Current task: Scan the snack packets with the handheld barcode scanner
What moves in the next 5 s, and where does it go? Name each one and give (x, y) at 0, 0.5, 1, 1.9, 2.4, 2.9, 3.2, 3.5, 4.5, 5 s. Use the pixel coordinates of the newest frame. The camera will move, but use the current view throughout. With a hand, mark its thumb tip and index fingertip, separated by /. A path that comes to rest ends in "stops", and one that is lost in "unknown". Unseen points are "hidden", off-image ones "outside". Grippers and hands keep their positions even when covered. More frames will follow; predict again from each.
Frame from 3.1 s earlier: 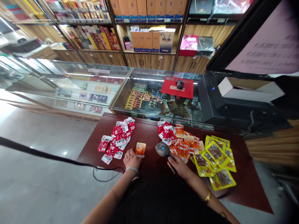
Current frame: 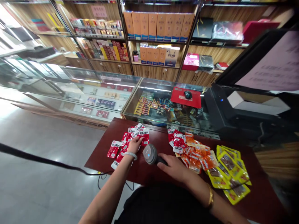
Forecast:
handheld barcode scanner: (150, 154) (153, 149) (155, 146) (153, 148) (156, 146) (167, 145) (174, 151) (169, 151) (161, 146) (163, 147)
red and white snack packet: (144, 136) (146, 135) (154, 135) (167, 137) stops
red and white snack packet: hidden hidden hidden hidden (152, 142) (163, 152) (161, 148) (160, 148) hidden hidden
red and white snack packet: hidden hidden hidden hidden hidden hidden hidden hidden (145, 133) (148, 139)
right hand: (158, 164)/(155, 158) (160, 155)/(157, 159) (162, 152)/(160, 157) (159, 154)/(156, 157) (162, 152)/(159, 155) (173, 151)/(170, 156) (180, 158)/(177, 163) (175, 158)/(172, 162) (167, 152)/(164, 155) (169, 153)/(166, 156)

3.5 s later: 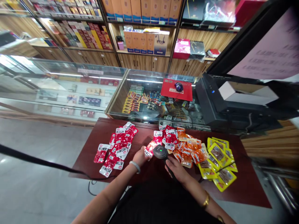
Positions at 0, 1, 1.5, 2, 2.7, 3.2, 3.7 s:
handheld barcode scanner: (160, 152) (150, 148) (153, 148) (154, 148) (154, 153) (157, 161) (167, 161)
red and white snack packet: hidden (135, 132) (138, 139) (147, 142) (160, 145) stops
red and white snack packet: hidden hidden hidden (130, 129) (132, 129) (139, 130) (144, 142)
left hand: (150, 158)/(147, 150) (128, 131)/(126, 128) (130, 134)/(130, 136) unknown
right hand: (166, 160)/(163, 163) (156, 155)/(154, 157) (158, 156)/(156, 158) (159, 156)/(156, 158) (160, 161)/(156, 161) (165, 170)/(161, 167) (173, 169)/(170, 170)

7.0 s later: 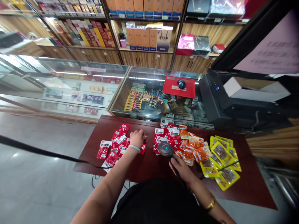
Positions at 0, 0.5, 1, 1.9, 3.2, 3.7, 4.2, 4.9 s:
handheld barcode scanner: (165, 149) (167, 149) (164, 148) (160, 153) hidden (159, 152) (157, 154) (140, 156)
red and white snack packet: (143, 149) (143, 144) (153, 142) hidden hidden hidden hidden hidden
red and white snack packet: hidden hidden hidden hidden (121, 154) (149, 148) hidden hidden
left hand: (145, 136)/(143, 135) (140, 145)/(140, 141) (151, 145)/(149, 139) (142, 153)/(140, 146) (132, 152)/(125, 152) (148, 155)/(146, 153) (155, 152)/(155, 148) (126, 146)/(127, 140)
right hand: (171, 158)/(168, 157) (172, 159)/(169, 157) (170, 158)/(165, 155) (166, 163)/(162, 158) unknown

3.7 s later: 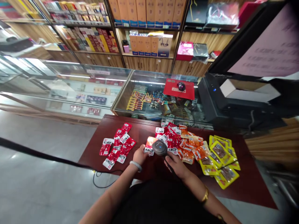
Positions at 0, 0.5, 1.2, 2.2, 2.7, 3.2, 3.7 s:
handheld barcode scanner: (159, 147) (157, 150) (141, 152) (144, 147) (140, 154) (139, 155) (145, 152)
red and white snack packet: hidden hidden (125, 137) (138, 145) hidden hidden hidden
red and white snack packet: hidden hidden hidden hidden (118, 150) (119, 152) (136, 147)
left hand: (148, 153)/(146, 151) (155, 149)/(155, 145) (128, 144)/(129, 138) (137, 146)/(136, 143) (125, 151)/(121, 146) (124, 155)/(118, 153) (135, 151)/(132, 148)
right hand: (165, 156)/(160, 155) (164, 158)/(160, 158) (145, 158)/(144, 159) (149, 154)/(148, 157) (146, 161)/(144, 162) (145, 162)/(143, 162) (152, 159)/(150, 162)

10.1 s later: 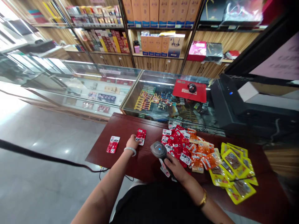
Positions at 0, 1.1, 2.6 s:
handheld barcode scanner: (158, 149) hidden (186, 163)
red and white snack packet: (113, 144) (113, 144) (171, 145)
left hand: (141, 140)/(137, 137) (142, 142)/(140, 140) (170, 145)/(168, 146)

